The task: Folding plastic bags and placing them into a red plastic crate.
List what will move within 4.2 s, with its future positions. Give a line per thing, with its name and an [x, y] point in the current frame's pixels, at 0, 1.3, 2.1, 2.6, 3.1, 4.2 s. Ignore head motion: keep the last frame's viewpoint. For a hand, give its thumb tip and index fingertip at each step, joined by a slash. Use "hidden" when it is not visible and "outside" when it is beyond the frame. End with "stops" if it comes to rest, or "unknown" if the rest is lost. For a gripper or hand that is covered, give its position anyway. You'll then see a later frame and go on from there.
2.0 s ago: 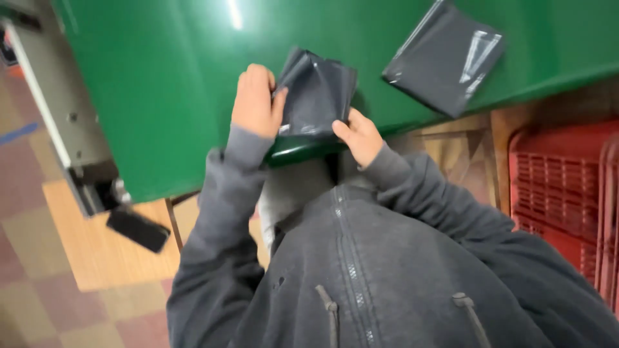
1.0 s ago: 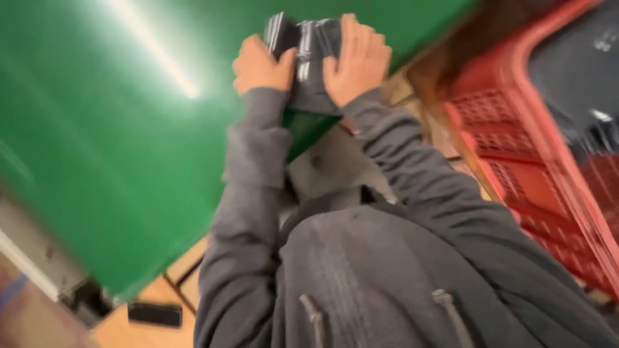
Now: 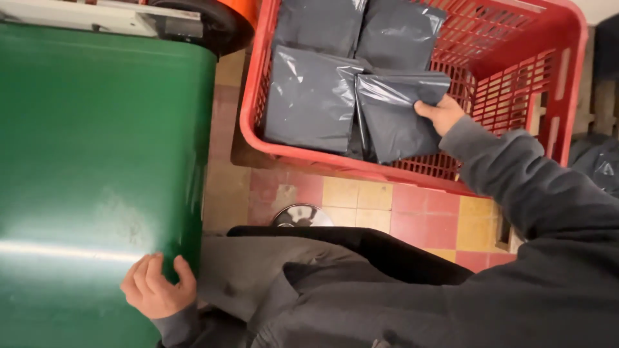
dark gray plastic bag: hidden hidden hidden hidden outside [109, 258]
left hand: [172, 258]/[157, 254] [184, 255]/[179, 255] outside outside [207, 301]/[166, 312] [58, 320]/[63, 319]
right hand: [419, 106]/[417, 97] [354, 132]/[347, 125] [235, 231]/[226, 224] [235, 191]/[237, 181] [235, 192]/[237, 183] [111, 187]/[99, 174]

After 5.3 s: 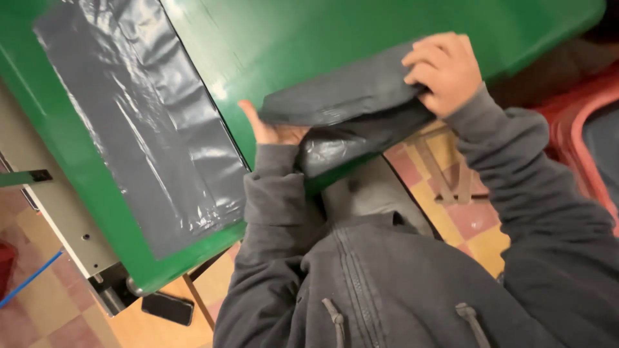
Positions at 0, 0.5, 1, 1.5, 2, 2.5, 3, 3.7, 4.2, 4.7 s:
dark gray plastic bag: [348, 106] [358, 114] [364, 113] [373, 110] [388, 93] [415, 85] [428, 90] stops
dark gray plastic bag: [145, 116] [145, 116] [145, 116] [145, 116] [145, 116] [178, 166] [179, 153] [227, 170] [259, 122] [238, 109]
left hand: [239, 105]/[289, 84] [311, 169]/[285, 142] [343, 187]/[335, 182] [332, 116]/[322, 113] [326, 116]/[310, 103] [230, 220]/[182, 192] [225, 224]/[187, 201] [215, 314]/[210, 301] [174, 148]/[177, 145] [153, 131]/[149, 135]
right hand: [416, 83]/[409, 77] [439, 127]/[425, 113] [346, 180]/[339, 169] [400, 143]/[393, 133] [323, 146]/[319, 110] [299, 174]/[301, 116] [225, 204]/[221, 187] [319, 242]/[309, 241] [264, 84]/[264, 72] [235, 45]/[234, 39]

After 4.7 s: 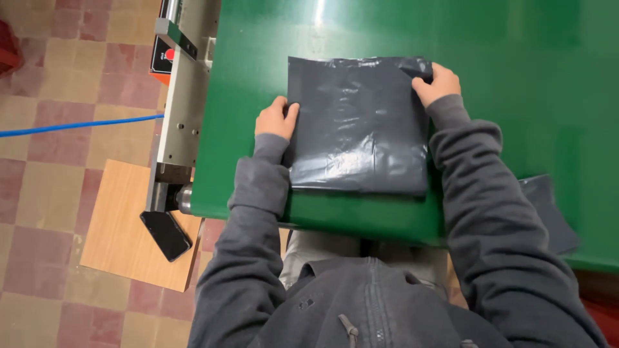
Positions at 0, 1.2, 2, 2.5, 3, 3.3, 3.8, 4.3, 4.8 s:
dark gray plastic bag: [547, 213] [547, 213] [547, 213] [547, 213] [488, 165] [491, 178] [465, 170] [457, 165] [488, 210]
dark gray plastic bag: [358, 126] [336, 171] [376, 173] [385, 177] [592, 211] [606, 213] [568, 199] outside outside
left hand: [295, 107]/[286, 107] [286, 149]/[266, 125] [336, 126]/[327, 140] [350, 139]/[335, 135] [517, 157]/[514, 145] [529, 164]/[529, 146] [484, 146]/[472, 126] [500, 171]/[506, 136] outside
right hand: [419, 82]/[419, 75] [402, 164]/[390, 158] [391, 170]/[387, 167] [372, 164]/[374, 164] [525, 204]/[538, 195] [549, 203]/[564, 190] [519, 196]/[566, 190] [469, 211]/[529, 189] outside

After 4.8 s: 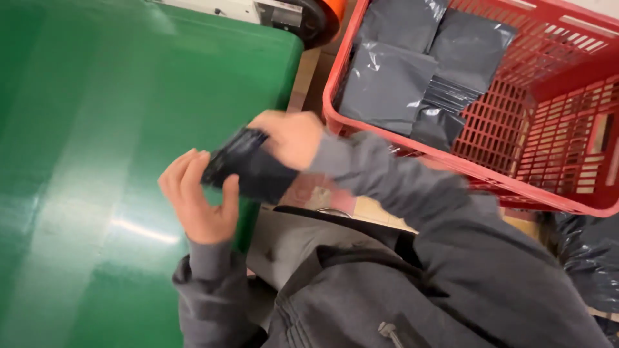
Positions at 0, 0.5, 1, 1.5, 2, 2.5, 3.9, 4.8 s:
dark gray plastic bag: [251, 172] [409, 17] hidden hidden hidden hidden hidden hidden
dark gray plastic bag: [250, 166] [408, 16] [391, 1] hidden hidden hidden hidden hidden
dark gray plastic bag: hidden hidden hidden hidden hidden hidden [190, 213] [183, 190]
left hand: [236, 177]/[209, 158] [233, 189]/[217, 173] [239, 204]/[219, 194] [253, 281]/[241, 277] [262, 332]/[251, 327] [267, 319]/[257, 313] [246, 247]/[243, 247] [240, 216]/[205, 226]
right hand: [270, 141]/[258, 124] [435, 15]/[442, 12] [390, 40]/[374, 4] [341, 101]/[320, 84] [284, 197]/[277, 193] [296, 177]/[298, 164] [311, 197]/[286, 179] [222, 131]/[223, 111]

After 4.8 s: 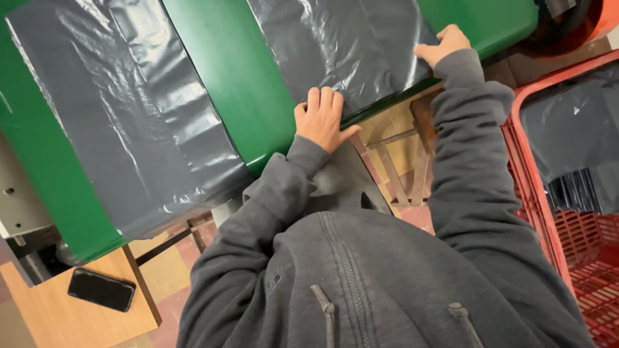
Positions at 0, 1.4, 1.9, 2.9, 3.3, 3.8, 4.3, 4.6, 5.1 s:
dark gray plastic bag: [343, 48] outside outside [341, 25] [359, 40] [348, 54] [337, 84] stops
dark gray plastic bag: [126, 111] [126, 111] [126, 111] [126, 111] [126, 111] [126, 111] [157, 135] [163, 159] [208, 104]
left hand: [356, 126]/[334, 98] [264, 7]/[257, 7] [312, 7]/outside [308, 87]/[299, 85] [321, 20]/[317, 39] [313, 50]/[290, 41] [104, 239]/[125, 229] [145, 254]/[151, 258] [89, 123]/[125, 124]
right hand: [422, 51]/[441, 38] outside outside [325, 88]/[312, 62] [382, 70]/[380, 63] [387, 61]/[398, 52] [253, 184]/[253, 175] [272, 210]/[275, 199] [250, 36]/[263, 47]

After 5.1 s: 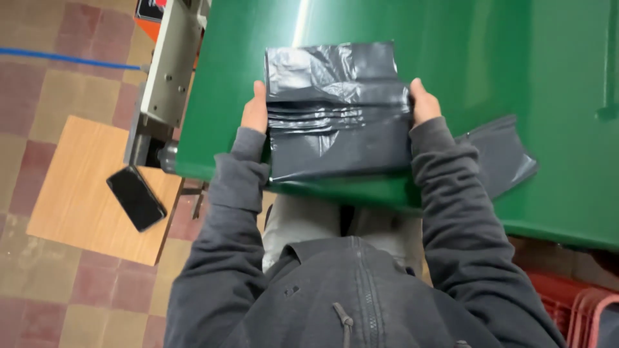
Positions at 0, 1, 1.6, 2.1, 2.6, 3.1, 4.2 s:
dark gray plastic bag: [337, 114] [338, 128] [335, 113] [332, 103] [318, 115] [331, 134] [346, 128]
left hand: [258, 82]/[271, 97] [283, 143]/[280, 100] [298, 107]/[314, 103] [285, 135]/[264, 108] [309, 173]/[316, 159] [315, 171]/[315, 164] [324, 168]/[321, 166]
right hand: [411, 78]/[407, 91] [385, 78]/[385, 58] [369, 73]/[367, 56] [391, 133]/[384, 131] [342, 75]/[344, 50] [366, 119]/[365, 122] [326, 175]/[327, 149]

